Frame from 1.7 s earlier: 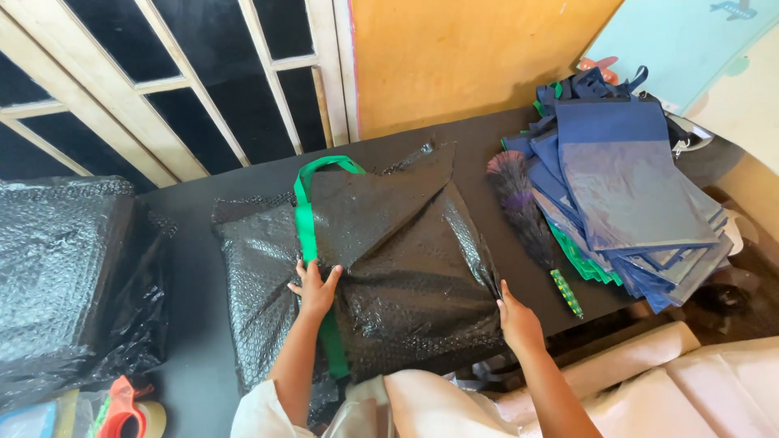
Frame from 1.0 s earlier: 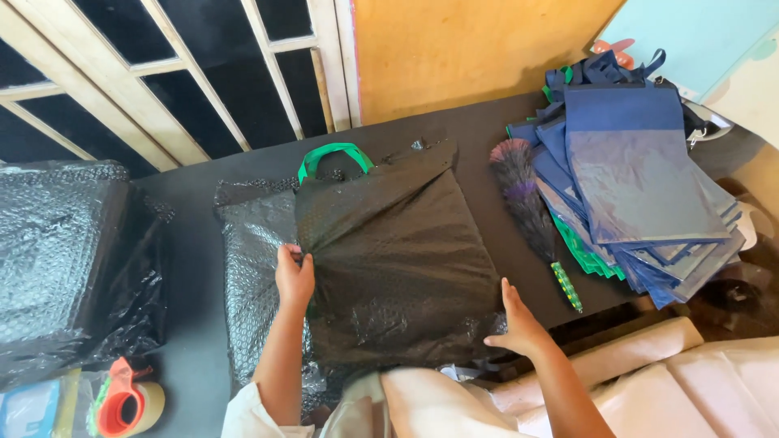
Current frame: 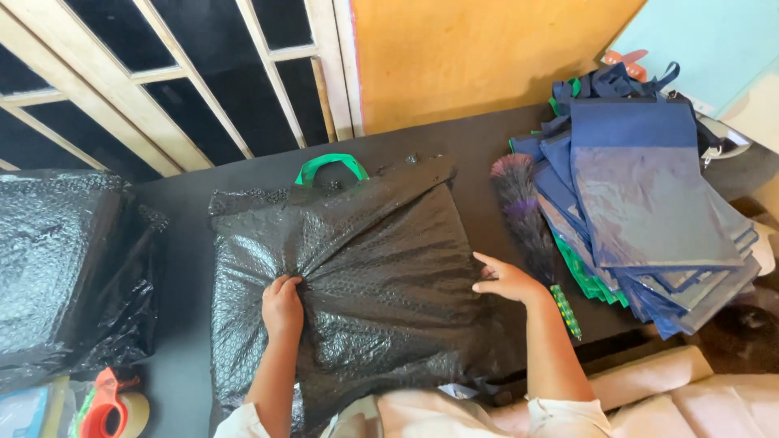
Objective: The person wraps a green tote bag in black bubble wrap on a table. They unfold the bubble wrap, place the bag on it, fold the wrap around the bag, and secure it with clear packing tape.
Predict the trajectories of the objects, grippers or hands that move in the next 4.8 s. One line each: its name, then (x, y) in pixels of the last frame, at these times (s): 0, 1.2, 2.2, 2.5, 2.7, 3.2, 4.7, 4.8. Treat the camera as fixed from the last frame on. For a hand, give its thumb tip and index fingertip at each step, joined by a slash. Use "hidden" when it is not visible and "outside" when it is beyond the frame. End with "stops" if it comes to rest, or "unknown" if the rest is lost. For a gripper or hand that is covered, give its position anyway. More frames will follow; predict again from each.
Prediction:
left hand: (292, 284)/(298, 279) (291, 285)/(295, 279) (301, 372)/(289, 326) (302, 367)/(292, 325) (302, 370)/(295, 332) (301, 362)/(298, 329) (324, 355)/(299, 319) (323, 356)/(306, 321)
right hand: (479, 296)/(477, 256) (392, 180)/(401, 155) (315, 380)/(299, 361) (316, 393)/(303, 370) (305, 390)/(297, 361) (316, 376)/(299, 354) (465, 338)/(459, 309) (465, 337)/(459, 307)

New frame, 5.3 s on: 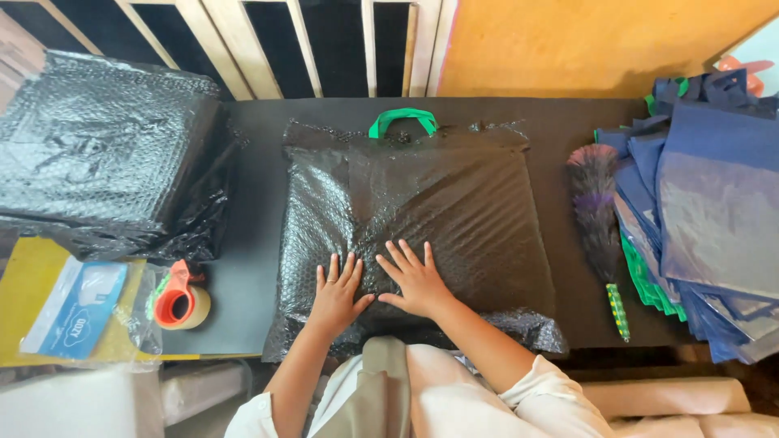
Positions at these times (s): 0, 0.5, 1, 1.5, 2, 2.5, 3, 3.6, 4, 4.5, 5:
orange tape dispenser with tape roll: (180, 304) (180, 304) (180, 304) (180, 304) (188, 298) (312, 284) (363, 281) (387, 309) (387, 316) (382, 319) (377, 323)
left hand: (373, 298)/(361, 261) (376, 288)/(366, 256) (370, 282)/(365, 257) (253, 283)/(242, 267) (209, 313)/(197, 304) (306, 321)/(302, 311) (361, 318)/(356, 310) (380, 321)/(368, 322) (377, 333)/(369, 337) (375, 343)/(358, 337) (359, 339)/(361, 344)
right hand: (382, 296)/(379, 255) (377, 301)/(372, 260) (364, 305)/(364, 262) (364, 298)/(373, 252) (404, 290)/(410, 254) (387, 272)/(387, 234) (399, 261)/(401, 255) (400, 290)/(407, 293) (420, 282)/(424, 284) (453, 266)/(458, 264) (448, 254)/(456, 254)

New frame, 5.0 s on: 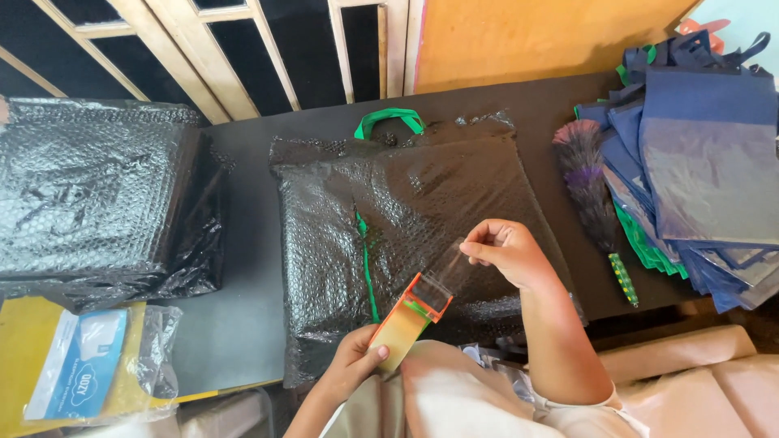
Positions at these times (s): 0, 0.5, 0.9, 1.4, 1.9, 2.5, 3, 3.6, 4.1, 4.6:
orange tape dispenser with tape roll: (403, 327) (403, 336) (389, 343) (342, 360) (211, 313) (222, 327) stops
strip of clear packing tape: (450, 264) (438, 277) (416, 296) (457, 326) (463, 286) (447, 233) (391, 229) (401, 216) (382, 230) (403, 221)
left hand: (386, 345)/(388, 350) (384, 361)/(393, 352) (371, 367)/(386, 352) (340, 392)/(348, 365) (235, 319)/(222, 329) (324, 298)/(320, 272) (358, 295)/(363, 268) (367, 289)/(368, 264) (372, 256)/(362, 264) (369, 259)/(360, 264)
right hand: (462, 247)/(470, 246) (441, 256)/(450, 259) (427, 286)/(435, 292) (464, 320)/(470, 327) (487, 293)/(488, 291) (424, 293)/(447, 257) (391, 294)/(391, 246) (397, 272)/(404, 232) (390, 286)/(392, 242) (407, 222)/(411, 216)

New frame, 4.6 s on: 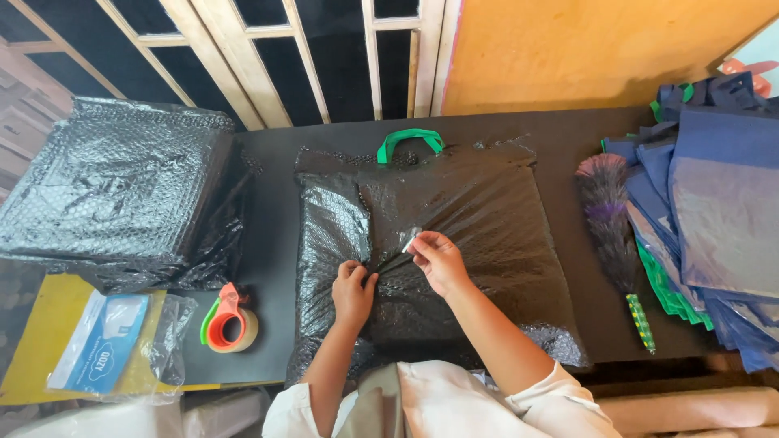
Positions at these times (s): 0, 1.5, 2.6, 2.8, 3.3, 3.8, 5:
strip of clear packing tape: (410, 241) (400, 257) (362, 249) (361, 249) (356, 237) (365, 239) (343, 240)
left hand: (375, 275)/(365, 279) (377, 273)/(367, 268) (381, 275)/(370, 266) (382, 274)/(371, 266) (379, 274)/(370, 266) (378, 273)/(370, 269) (312, 281)/(318, 268)
right hand: (414, 242)/(418, 236) (409, 249)/(416, 203) (372, 251)/(359, 228) (372, 254)/(360, 234) (371, 256)/(363, 234) (379, 270)/(373, 251) (414, 276)/(419, 241)

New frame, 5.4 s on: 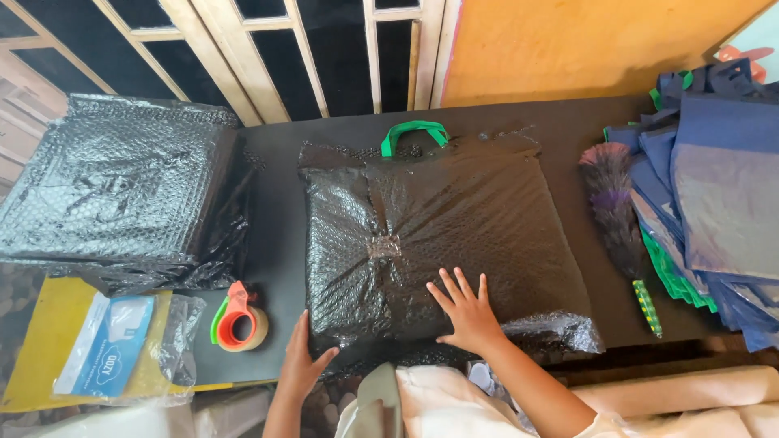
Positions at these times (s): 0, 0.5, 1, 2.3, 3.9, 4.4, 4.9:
black bubble wrap sheet: (438, 246) (435, 234) (431, 236) (443, 210) stops
green tote bag: (414, 125) (427, 119) (427, 117) (413, 101) stops
orange tape dispenser with tape roll: (240, 325) (240, 325) (240, 325) (242, 325) (256, 301) (321, 305) (353, 314)
left hand: (335, 348)/(303, 310) (327, 302)/(302, 275) (334, 323)/(299, 287) (263, 339)/(257, 338) (279, 329)/(258, 315) (347, 343)/(325, 345) (377, 348)/(345, 352)
right hand: (436, 344)/(428, 284) (428, 311)/(418, 261) (483, 316)/(510, 286) (545, 269)/(580, 257) unknown

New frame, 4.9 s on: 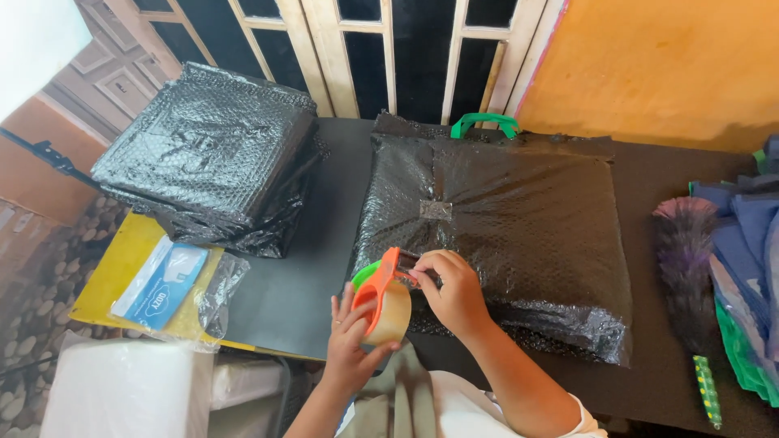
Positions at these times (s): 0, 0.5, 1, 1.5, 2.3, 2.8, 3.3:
orange tape dispenser with tape roll: (382, 304) (406, 317) (424, 330) (425, 333) (414, 351) (413, 358) (393, 374)
left hand: (397, 344)/(366, 340) (415, 348)/(397, 332) (417, 351)/(407, 345) (420, 354)/(387, 353) (400, 357)/(387, 369) (392, 372)/(374, 379) (366, 396)/(369, 397)
right hand: (415, 271)/(420, 273) (430, 295)/(433, 296) (443, 291)/(462, 293) (469, 284)/(488, 289) (471, 287)/(488, 292) (447, 306)/(463, 313) (429, 328)/(442, 335)

